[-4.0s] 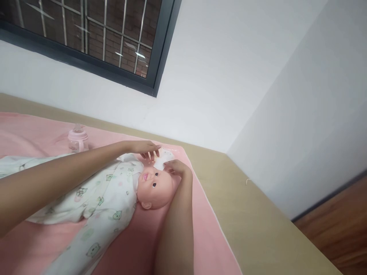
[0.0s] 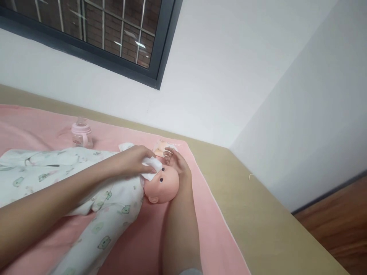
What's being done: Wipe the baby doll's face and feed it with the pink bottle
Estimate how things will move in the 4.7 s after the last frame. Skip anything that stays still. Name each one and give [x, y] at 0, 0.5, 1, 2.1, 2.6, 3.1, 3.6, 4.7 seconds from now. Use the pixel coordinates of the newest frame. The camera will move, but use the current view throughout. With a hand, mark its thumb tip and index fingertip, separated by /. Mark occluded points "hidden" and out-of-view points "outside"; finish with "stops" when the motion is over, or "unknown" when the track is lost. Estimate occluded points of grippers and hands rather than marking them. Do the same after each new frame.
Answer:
white wipe: [152, 167] [154, 165] [151, 159] [147, 164] [151, 163] [152, 163] [154, 167] [147, 139]
left hand: [155, 170]/[149, 169] [156, 166]/[153, 166] [153, 161]/[148, 163] [147, 166]/[147, 167] [149, 164]/[151, 165] [150, 162]/[156, 163] [151, 167]/[157, 169] [140, 135]/[143, 130]

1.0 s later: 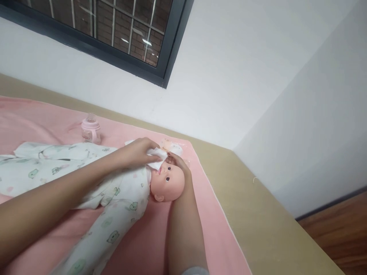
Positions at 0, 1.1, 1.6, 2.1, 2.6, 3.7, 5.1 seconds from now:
white wipe: [157, 158] [152, 163] [156, 162] [158, 162] [159, 166] [154, 138] [165, 159]
left hand: [160, 160]/[155, 162] [154, 165]/[153, 166] [156, 162]/[157, 164] [157, 161]/[162, 162] [158, 166]/[163, 168] [149, 134]/[151, 128] unknown

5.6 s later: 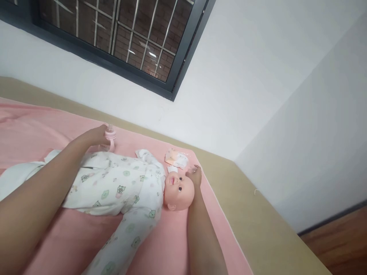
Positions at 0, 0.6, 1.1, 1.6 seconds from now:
pink baby bottle: hidden [138, 131] [160, 151] [160, 152]
clear bottle cap: [197, 168] [201, 161] [188, 141] [177, 143]

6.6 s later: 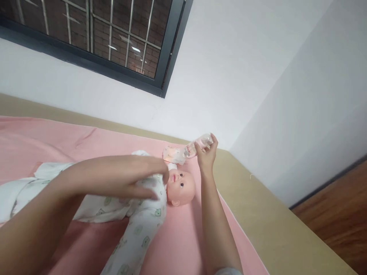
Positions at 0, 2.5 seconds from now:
pink baby bottle: [196, 147] [90, 145]
left hand: [160, 190]/[162, 179] [86, 150]/[88, 143]

